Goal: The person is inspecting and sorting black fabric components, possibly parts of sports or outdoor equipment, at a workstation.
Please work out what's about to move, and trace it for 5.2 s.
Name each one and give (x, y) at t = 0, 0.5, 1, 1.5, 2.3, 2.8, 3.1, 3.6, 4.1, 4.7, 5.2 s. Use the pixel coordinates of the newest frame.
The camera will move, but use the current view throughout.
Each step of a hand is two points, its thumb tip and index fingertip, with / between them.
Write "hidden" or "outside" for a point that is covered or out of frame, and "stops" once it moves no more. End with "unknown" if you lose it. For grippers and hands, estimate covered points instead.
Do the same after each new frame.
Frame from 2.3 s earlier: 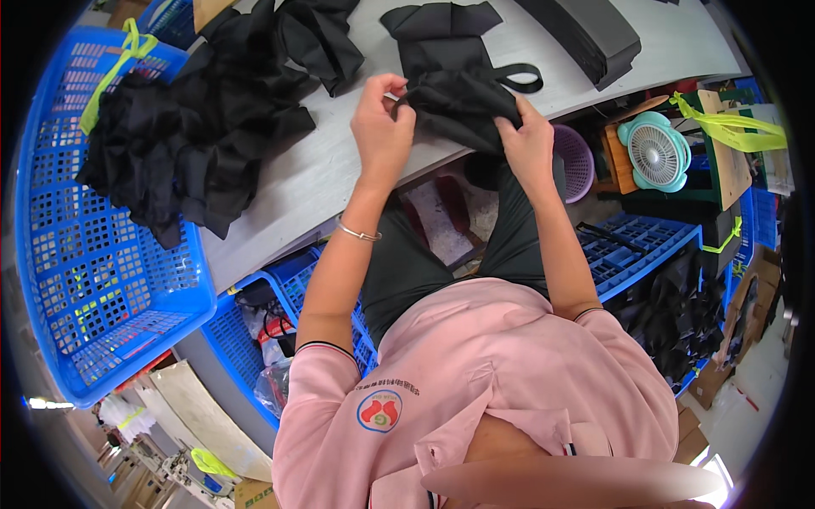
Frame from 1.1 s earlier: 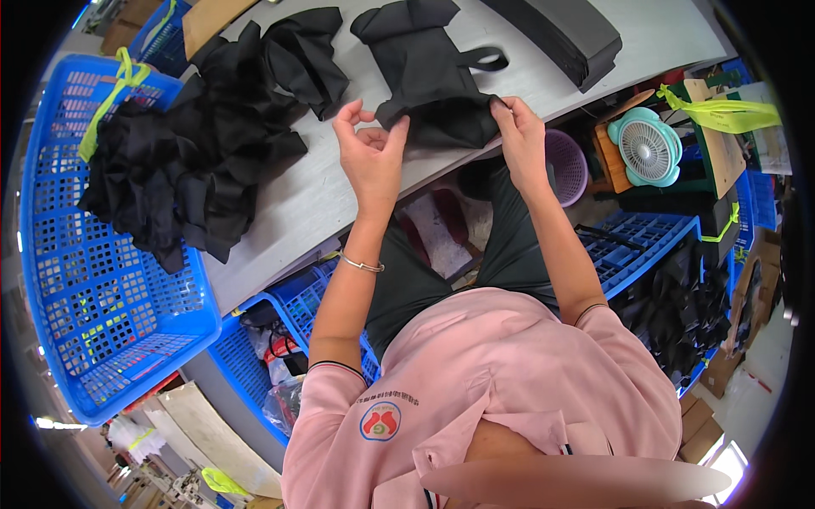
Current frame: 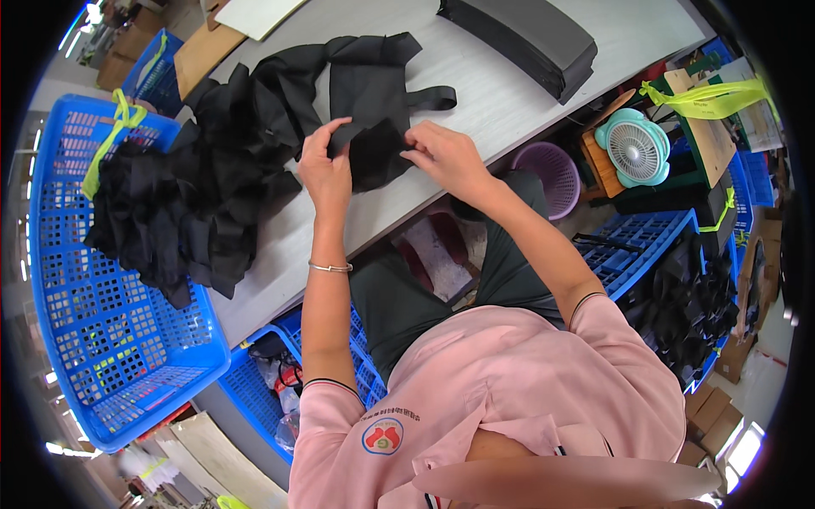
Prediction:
black fabric sleeve with strap loop: (371, 108) (378, 106) (387, 112) (387, 112) (383, 100) (427, 126) (455, 148) (475, 169) (468, 180) (469, 161) (453, 142)
dark grey stiffener sheet: (532, 25) (518, 13) (532, 84) (517, 266) (462, 230) (477, 255) (486, 270) (504, 293) hidden hidden hidden
left hand: (347, 137)/(342, 118) (346, 157)/(343, 133) (448, 201)/(445, 177) (499, 235)/(525, 216) (379, 173)/(373, 154) (450, 210)/(481, 188) (452, 257)/(413, 210) (463, 241)/(471, 204) (472, 251)/(469, 217) (433, 248)/(423, 212) (432, 226)/(438, 209)
right hand: (415, 145)/(417, 132) (521, 50)/(537, 24) (543, 128)/(544, 127) (531, 268)/(526, 273) (485, 229)/(471, 199) (449, 182)/(442, 160) (477, 182)/(464, 167) (501, 190)/(484, 175) (494, 190)/(476, 177) (460, 192)/(459, 173) (439, 217)/(436, 195)

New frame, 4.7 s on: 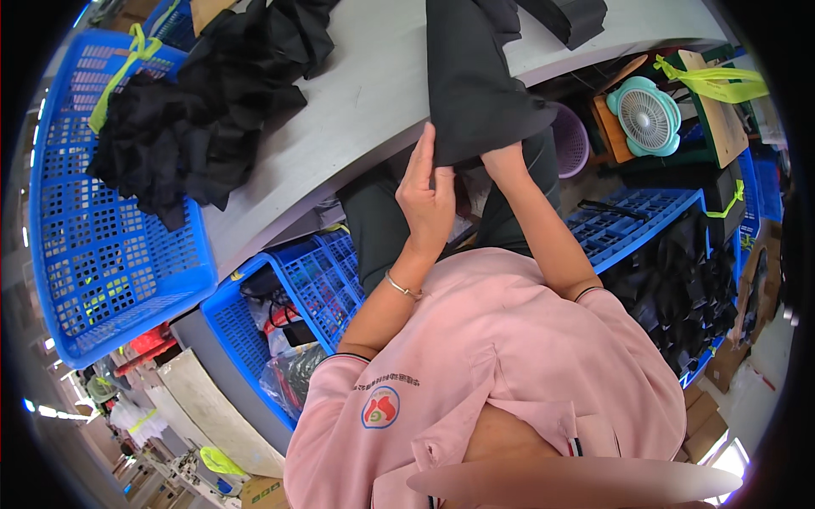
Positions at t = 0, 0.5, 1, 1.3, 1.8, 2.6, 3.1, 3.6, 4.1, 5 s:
black fabric sleeve with strap loop: (474, 79) (460, 70) (444, 72) (444, 84) (452, 138) (631, 290) (612, 287) hidden hidden hidden
black fabric sleeve with strap loop: (297, 36) (297, 36) (297, 36) (297, 36) (297, 36) (297, 36) (297, 36) (326, 23) (423, 86) (446, 99)
left hand: (434, 165)/(426, 126) (435, 151)/(442, 135) (460, 155)/(461, 145) (423, 157)/(413, 146) (405, 149)/(410, 144) (485, 174)/(496, 168) (351, 74)/(342, 68) (325, 47)/(298, 30) (415, 96)/(384, 82) (442, 116)/(442, 109)
right hand: (465, 114)/(465, 98) (443, 146)/(442, 125) (436, 140)/(430, 120) (437, 163)/(434, 147) (458, 217)/(459, 207) (661, 291)/(668, 286) (623, 282)/(631, 268) (595, 191)/(598, 174) (435, 127)/(426, 101) (439, 152)/(427, 133)

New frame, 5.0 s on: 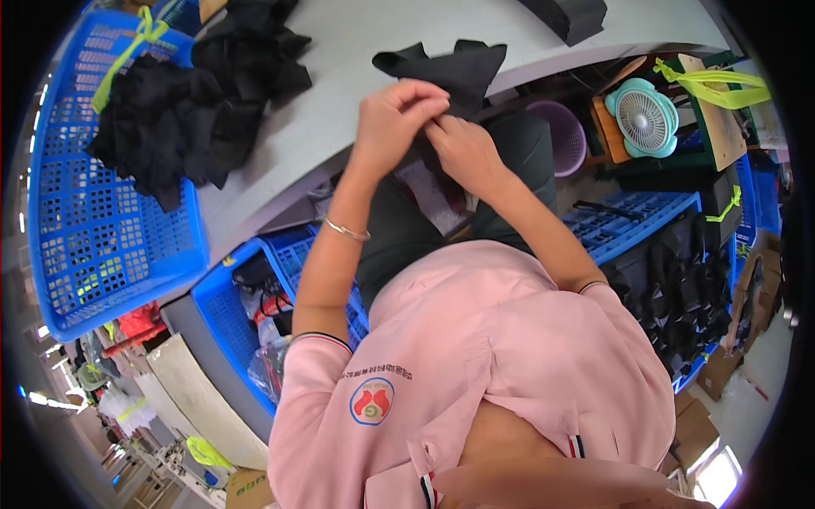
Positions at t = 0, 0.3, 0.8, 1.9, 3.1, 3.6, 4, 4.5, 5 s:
black fabric sleeve with strap loop: (443, 87) (422, 67) (474, 138) (432, 85) (444, 123) (527, 161) (477, 145) (407, 169) (404, 156)
left hand: (438, 102)/(439, 96) (442, 105)/(440, 98) (517, 217)/(516, 215) (422, 157)/(415, 135) (423, 65)/(421, 75) (501, 137)/(525, 140) (483, 124)/(495, 111) (448, 118)/(423, 83) (392, 144)/(400, 127)
right hand: (435, 139)/(424, 120) (445, 120)/(450, 122) (435, 63)/(424, 53) (395, 57)/(396, 50) (479, 91)/(462, 88) (442, 112)/(437, 123) (428, 158)/(415, 161) (472, 120)/(479, 112) (475, 74)/(460, 85)

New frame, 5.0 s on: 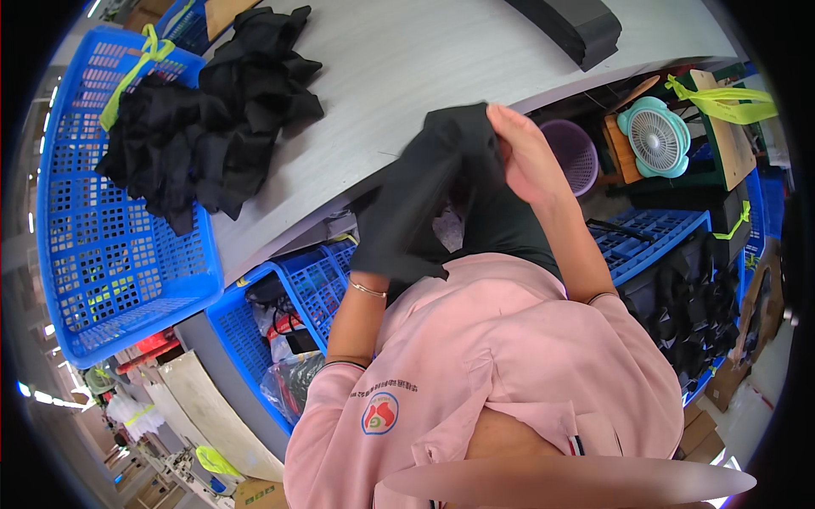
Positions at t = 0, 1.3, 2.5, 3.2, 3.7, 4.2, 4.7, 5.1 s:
black fabric sleeve with strap loop: (418, 191) (431, 74) (451, 51) (408, 65) (403, 53) stops
dark grey stiffener sheet: outside outside outside outside outside outside outside (543, 73)
left hand: (406, 178)/(414, 158) (398, 147)/(407, 137) (469, 91)/(460, 73) (431, 117)/(423, 106) (373, 95)/(362, 100) (379, 97)/(369, 88) (406, 103)/(384, 88) (428, 109)/(415, 99)
right hand: (491, 110)/(475, 120) (493, 25)/(495, 11) (451, 101)/(445, 92) (421, 107)/(417, 101) (475, 68)/(475, 64) (478, 70)/(487, 42) (564, 8)/(569, 8) (536, 121)/(539, 122)

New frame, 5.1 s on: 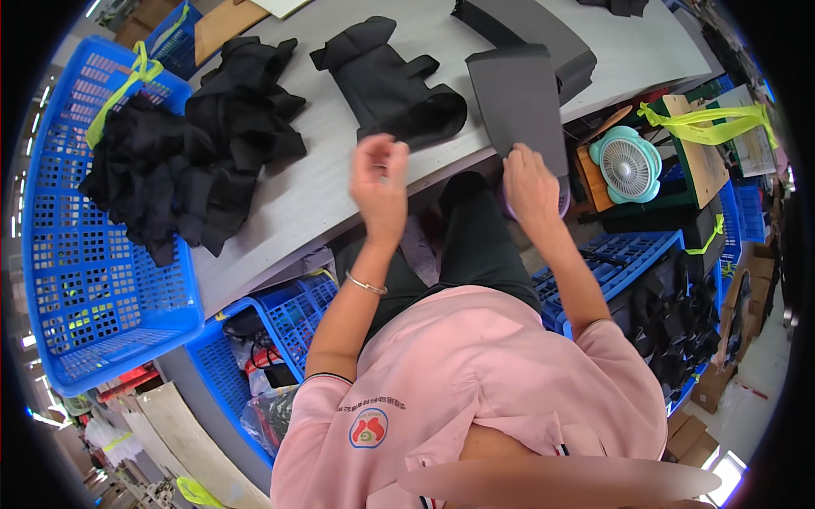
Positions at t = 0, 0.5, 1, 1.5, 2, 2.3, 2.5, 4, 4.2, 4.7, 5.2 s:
black fabric sleeve with strap loop: (386, 89) (386, 89) (386, 89) (385, 74) (379, 88) (385, 94) (413, 95) (443, 143) (456, 146) (466, 156) (463, 161)
dark grey stiffener sheet: (520, 115) (493, 223) (473, 203) (465, 188) (449, 201) (446, 197) (460, 194) (467, 242) (472, 250) (486, 253) hidden
left hand: (408, 152)/(395, 141) (457, 202)/(514, 193) (462, 198)/(460, 183) (379, 130)/(364, 118) (373, 151)/(361, 124) (405, 160)/(412, 134) (424, 172)/(450, 156) (440, 226)/(415, 181) (434, 219)/(433, 184) (452, 232)/(465, 197) (453, 235)/(459, 199)
right hand: (511, 161)/(514, 162) (503, 263)/(503, 263) (497, 240)/(493, 221) (492, 225)/(484, 211) (475, 218)/(468, 200) (469, 215)/(464, 184) (479, 210)/(465, 176) (470, 164)/(455, 153) (478, 168)/(463, 155) (484, 176)/(467, 170) (480, 174)/(463, 171)

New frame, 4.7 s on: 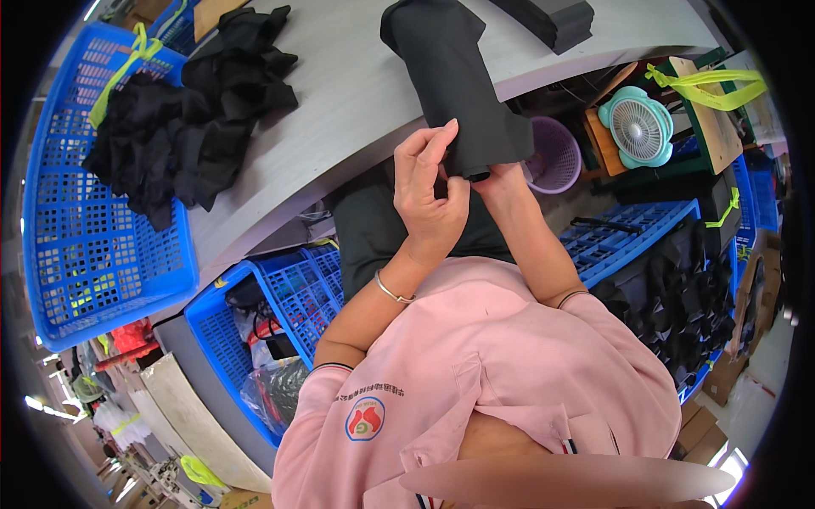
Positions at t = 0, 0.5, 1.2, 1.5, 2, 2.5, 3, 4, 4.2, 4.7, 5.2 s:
black fabric sleeve with strap loop: (455, 87) (451, 93) (441, 86) (411, 80) (407, 70) (420, 89) (409, 144) (441, 175) (431, 174) (455, 183) (442, 182)
left hand: (445, 170)/(454, 125) (448, 175)/(448, 128) (420, 173)/(405, 127) (381, 167)/(376, 138) (417, 158)/(425, 152) (405, 169)/(382, 151) (379, 149)/(387, 139) (424, 182)/(422, 169) (405, 184)/(406, 174) (423, 190)/(422, 175) (405, 173)/(400, 154)
right hand: (478, 114)/(461, 110) (475, 114)/(457, 112) (468, 105)/(454, 92) (422, 145)/(410, 119) (402, 160)/(395, 135) (420, 168)/(415, 150) (435, 236)/(435, 237) (474, 165)/(483, 150) (503, 145)/(499, 136) (502, 117)/(506, 110) (476, 195)/(474, 199)

